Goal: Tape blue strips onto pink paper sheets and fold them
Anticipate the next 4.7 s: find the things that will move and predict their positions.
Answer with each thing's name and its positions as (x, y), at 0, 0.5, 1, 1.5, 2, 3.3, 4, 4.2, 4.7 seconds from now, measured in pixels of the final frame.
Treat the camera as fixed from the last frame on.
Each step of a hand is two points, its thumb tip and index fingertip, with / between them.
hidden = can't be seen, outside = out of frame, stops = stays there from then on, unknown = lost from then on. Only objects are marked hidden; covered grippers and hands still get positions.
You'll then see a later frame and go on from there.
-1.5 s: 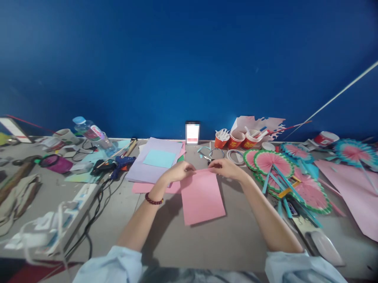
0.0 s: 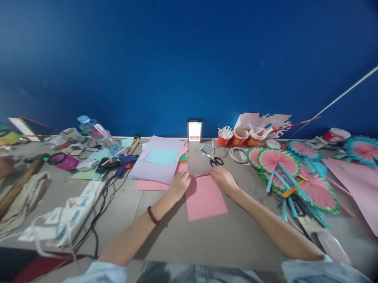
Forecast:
left hand: (189, 177)/(190, 182) (188, 180)/(189, 185) (187, 182)/(189, 187) (188, 182)/(188, 188) (189, 195)/(192, 182) (202, 194)/(200, 176) stops
right hand: (212, 173)/(210, 176) (213, 176)/(209, 177) (214, 178)/(209, 176) (216, 178)/(213, 178) (216, 178)/(212, 177) (208, 183)/(205, 173) stops

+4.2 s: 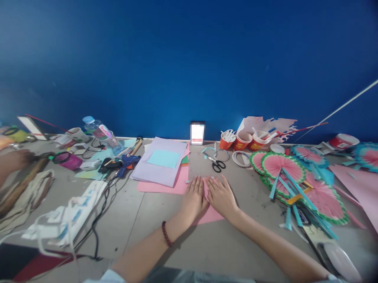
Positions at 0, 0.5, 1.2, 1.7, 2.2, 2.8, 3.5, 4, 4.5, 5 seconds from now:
pink paper sheet with blue edge strips: (208, 201) (208, 202) (208, 200) (207, 201) (209, 204) (206, 200) (208, 201) (210, 205) (217, 203) (224, 190)
left hand: (202, 196)/(204, 180) (202, 197)/(204, 180) (201, 196)/(196, 181) (192, 191)/(195, 180) (196, 184)/(198, 177) (194, 180)/(191, 173) (193, 182)/(195, 179) (205, 188)/(212, 184) (213, 186)/(220, 185) (221, 184)/(225, 185)
right hand: (209, 190)/(205, 179) (210, 190)/(205, 179) (210, 189)/(205, 179) (210, 190)/(205, 179) (213, 182)/(209, 179) (218, 179)/(218, 181) (218, 179)/(217, 180) (215, 185)/(214, 187) (222, 190)/(216, 189) (228, 184)/(221, 185)

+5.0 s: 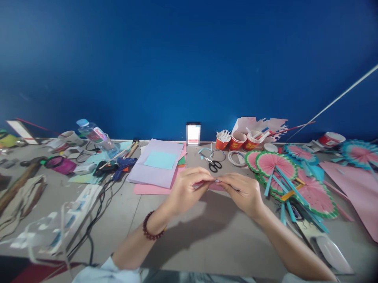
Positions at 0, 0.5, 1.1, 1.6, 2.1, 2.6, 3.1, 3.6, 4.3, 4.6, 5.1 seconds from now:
pink paper sheet with blue edge strips: (216, 187) (214, 180) (210, 193) (206, 195) (203, 190) (204, 187) (203, 186) (204, 193) stops
left hand: (213, 181)/(218, 182) (209, 178)/(213, 180) (210, 175)/(207, 182) (202, 175)/(196, 181) (195, 173)/(192, 174) (191, 170)/(190, 166) (190, 169)/(190, 165) (185, 175)/(191, 174) (195, 186)/(195, 176) (199, 188)/(197, 175) (199, 188)/(200, 177)
right hand: (220, 182)/(214, 183) (219, 177)/(212, 176) (217, 167)/(217, 169) (211, 168)/(209, 169) (213, 167)/(211, 166) (215, 166)/(213, 165) (214, 165)/(212, 165) (214, 173)/(213, 173) (208, 183)/(204, 174) (205, 187)/(203, 175) (206, 186)/(205, 175)

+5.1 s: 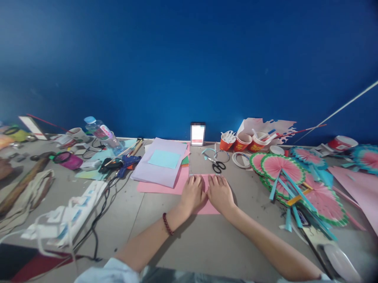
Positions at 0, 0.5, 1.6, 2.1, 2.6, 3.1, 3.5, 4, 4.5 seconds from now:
left hand: (203, 189)/(205, 178) (203, 189)/(206, 177) (202, 183)/(207, 179) (210, 187)/(208, 178) (204, 178)/(205, 177) (198, 172)/(197, 173) (199, 174)/(200, 177) (195, 177)/(198, 178) (194, 180)/(195, 182)
right hand: (210, 187)/(209, 176) (212, 184)/(210, 177) (214, 178)/(215, 177) (216, 183)/(207, 177) (222, 185)/(217, 177) (228, 178)/(225, 178) (222, 177)/(220, 178) stops

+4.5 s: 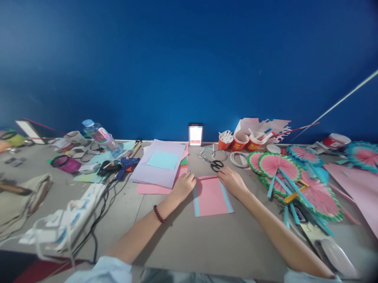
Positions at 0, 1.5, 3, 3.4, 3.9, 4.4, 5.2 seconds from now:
pink paper sheet with blue edge strips: (211, 197) (207, 183) (203, 175) stops
left hand: (192, 180)/(193, 182) (215, 179)/(213, 186) (193, 191)/(197, 191) (195, 186)/(197, 187) (194, 183)/(195, 182) stops
right hand: (220, 176)/(218, 178) (221, 184)/(216, 184) (220, 189)/(216, 190) (218, 185)/(216, 186) stops

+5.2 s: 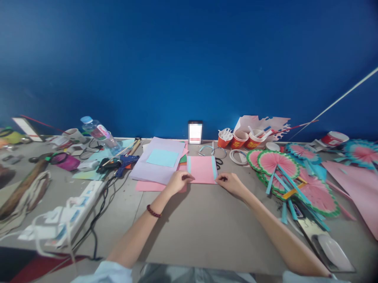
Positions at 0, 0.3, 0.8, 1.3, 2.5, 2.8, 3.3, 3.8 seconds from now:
left hand: (193, 179)/(194, 180) (193, 179)/(195, 179) (193, 180)/(195, 180) (192, 180)/(195, 182) (191, 183)/(194, 183) (191, 186)/(192, 189) (199, 197)/(199, 187) (200, 199)/(203, 183)
right hand: (218, 180)/(216, 183) (217, 181)/(216, 183) (218, 181)/(217, 184) (218, 181)/(217, 184) (219, 184)/(214, 185) (220, 191)/(216, 191) (215, 196)/(208, 185) (213, 197)/(206, 184)

